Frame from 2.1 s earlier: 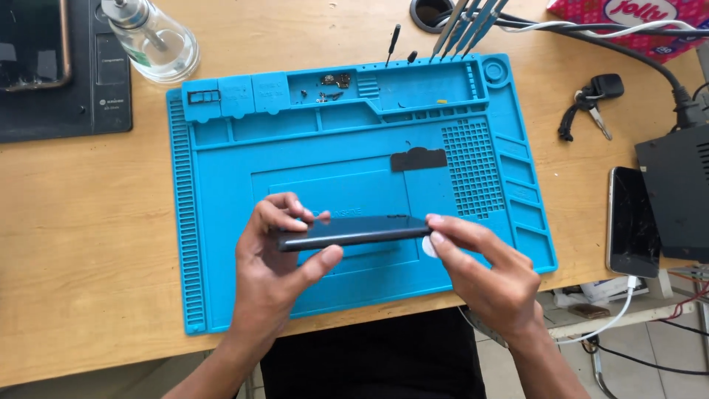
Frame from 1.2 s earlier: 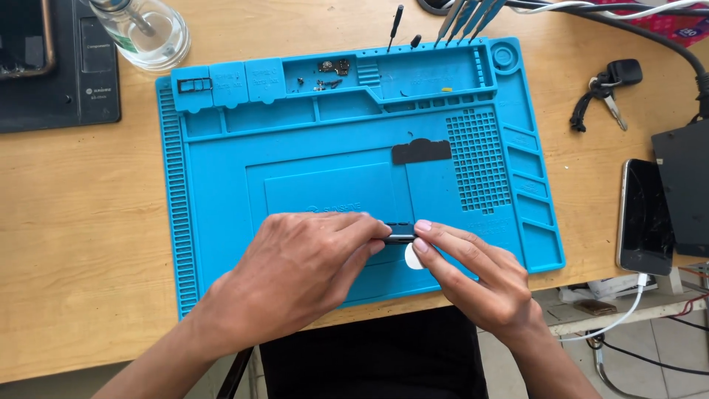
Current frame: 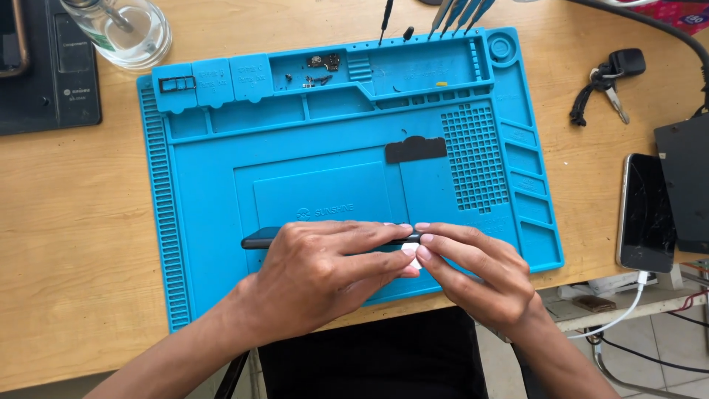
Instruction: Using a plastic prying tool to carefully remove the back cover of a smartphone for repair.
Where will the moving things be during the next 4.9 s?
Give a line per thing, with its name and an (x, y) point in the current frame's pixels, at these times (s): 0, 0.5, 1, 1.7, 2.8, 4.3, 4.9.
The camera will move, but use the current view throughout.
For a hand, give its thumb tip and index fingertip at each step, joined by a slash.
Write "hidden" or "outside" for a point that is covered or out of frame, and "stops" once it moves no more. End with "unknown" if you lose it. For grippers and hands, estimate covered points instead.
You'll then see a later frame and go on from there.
black smartphone: (330, 237) (330, 227) (315, 245) (322, 263) (352, 278) (332, 275) (337, 259)
thin prying pick: (411, 255) (409, 244) (409, 245) (386, 245) (402, 249) (384, 271) (401, 259)
left hand: (410, 275)/(416, 261) (324, 247)/(309, 184) (260, 254)/(249, 230) (286, 273)/(353, 221) (302, 280)/(398, 245) (284, 259)/(358, 262) (285, 258)/(346, 233)
right hand: (426, 262)/(418, 255) (425, 243)/(416, 243) (408, 247)/(414, 246) (388, 250)/(393, 252) (400, 251)/(415, 261) (389, 278)/(400, 280) (402, 258)/(405, 260)

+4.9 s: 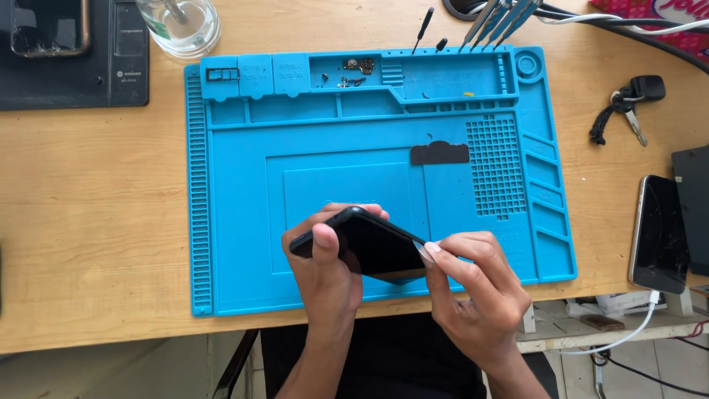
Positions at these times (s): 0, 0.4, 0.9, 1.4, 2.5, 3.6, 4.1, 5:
black smartphone: (368, 245) (353, 244) (395, 240) (392, 246) (421, 269) (421, 221) (424, 209) (435, 204)
thin prying pick: (425, 253) (483, 263) (489, 259) (506, 303) (535, 267) (519, 190) (522, 198) (453, 239)
left hand: (324, 236)/(374, 223) (254, 220)/(304, 211) (288, 235)/(290, 194) (390, 247)/(329, 217) (365, 311)/(352, 294) (396, 246)/(428, 205) (385, 242)/(449, 155) (409, 263)/(460, 209)
right hand: (425, 253)/(429, 254) (479, 266)/(482, 263) (488, 276)/(483, 270) (504, 317)/(506, 313) (487, 248)/(501, 270) (461, 184)/(494, 197) (463, 183)/(506, 204) (452, 246)/(468, 240)

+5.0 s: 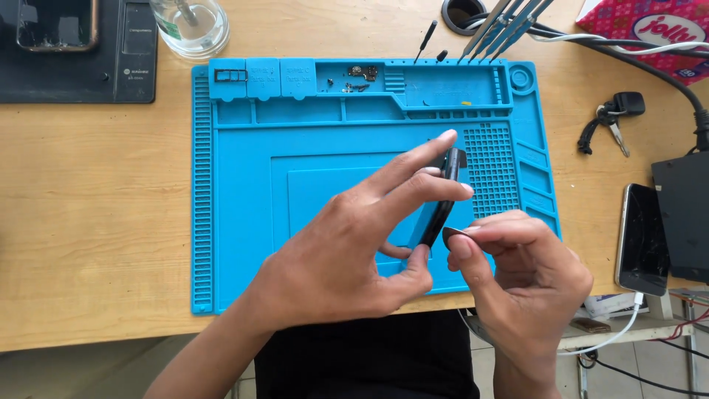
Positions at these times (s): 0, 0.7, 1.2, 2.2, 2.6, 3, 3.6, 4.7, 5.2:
black smartphone: (443, 199) (440, 235) (441, 235) (449, 250) (433, 248) (434, 253) (442, 266) (440, 293) (442, 290)
thin prying pick: (456, 236) (473, 240) (483, 241) (497, 255) (484, 263) (500, 266) hidden (524, 334) (518, 338)
left hand: (417, 257)/(469, 203) (450, 265)/(475, 214) (452, 262)/(481, 213) (457, 259)/(489, 231) (443, 273)/(438, 226) (457, 276)/(437, 229) (460, 304)/(443, 245) (463, 339)/(488, 320) (460, 336)/(484, 317)
right hand: (456, 243)/(471, 237) (476, 248)/(487, 240) (484, 248)/(502, 247) (496, 264)/(512, 258) (490, 271)/(491, 264) (496, 273)/(510, 269) (513, 281)/(515, 268) (531, 328)/(529, 322) (531, 336)/(532, 323)

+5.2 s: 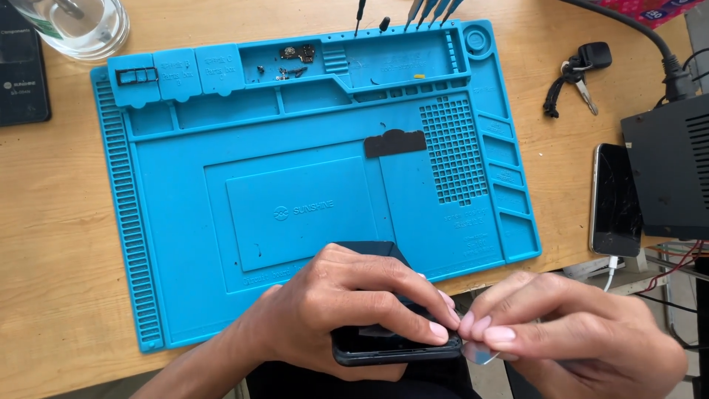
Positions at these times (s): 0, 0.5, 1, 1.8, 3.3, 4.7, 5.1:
black smartphone: (390, 313) (390, 310) (388, 314) (352, 249) (340, 195) (325, 199) (316, 208)
thin prying pick: (480, 352) (477, 363) (481, 370) (411, 216) hidden (406, 213) (423, 214)
left hand: (410, 369)/(439, 339) (411, 355)/(438, 337) (407, 362)/(440, 339) (347, 221)/(323, 147) (349, 270)/(334, 128) (319, 264)/(332, 152) (306, 276)/(321, 160)
right hand: (495, 347)/(493, 336) (511, 397)/(480, 343) (502, 364)/(492, 349) (417, 213)/(416, 181) (354, 267)/(355, 184) (410, 225)/(401, 197) (417, 226)/(428, 214)

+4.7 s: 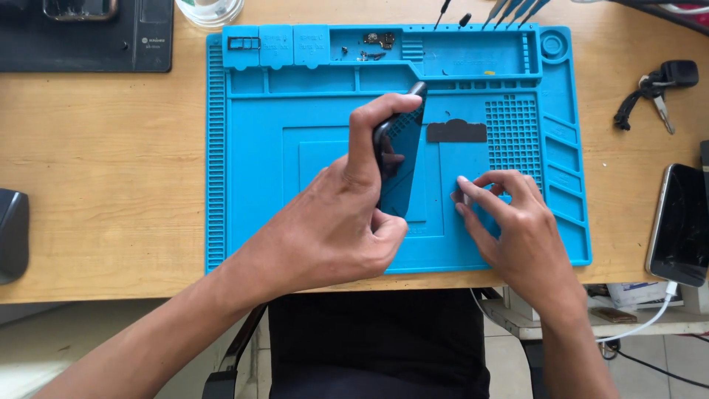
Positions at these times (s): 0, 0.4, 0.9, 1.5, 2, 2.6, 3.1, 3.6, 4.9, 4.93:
black smartphone: (400, 153) (393, 158) (378, 166) (377, 166) (378, 166) (394, 193) (409, 199) (435, 185) (400, 208) (401, 209)
thin prying pick: (459, 196) (473, 202) (412, 237) (402, 225) hidden hidden hidden hidden (422, 336) (427, 335)
left hand: (382, 213)/(415, 110) (371, 220)/(407, 113) (365, 213)/(388, 106) (374, 213)/(383, 105) (366, 217)/(379, 110) (418, 233)/(393, 93) (435, 239)/(397, 105) (473, 207)/(408, 97) (404, 202)/(402, 173) (401, 200)/(401, 172)
right hand: (460, 208)/(456, 180) (466, 212)/(478, 203) (404, 249)/(415, 223) (390, 234)/(399, 231) (376, 243)/(383, 257) (420, 236)/(424, 235) (433, 249)/(430, 242) (452, 257)/(456, 268) (429, 315)/(425, 340) (435, 313)/(431, 339)

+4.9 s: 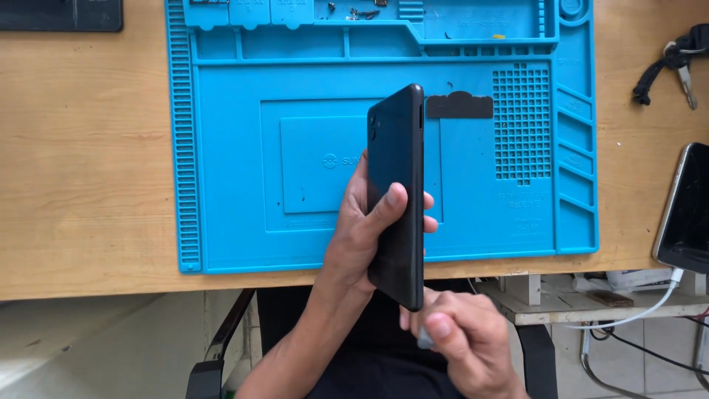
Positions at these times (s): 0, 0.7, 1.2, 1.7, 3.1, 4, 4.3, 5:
black smartphone: (398, 195) (428, 225) (450, 245) (420, 268) (390, 271) (403, 293) (413, 301) (448, 294)
thin prying pick: (425, 337) (450, 323) (485, 317) (524, 310) (474, 294) (490, 327) (502, 319) (527, 305)
left hand: (398, 186)/(398, 151) (411, 235)/(406, 141) (374, 324)/(358, 208) (427, 294)/(419, 271) (470, 332)/(398, 272) (487, 368)/(420, 313) (487, 355)/(428, 310) (424, 343)/(507, 275)
right hand: (435, 315)/(428, 339) (456, 316)/(451, 320) (487, 283)/(512, 279) (502, 300)/(551, 312) (464, 305)/(486, 302) (482, 365)/(485, 319) (470, 334)/(498, 302) (501, 292)/(533, 294)

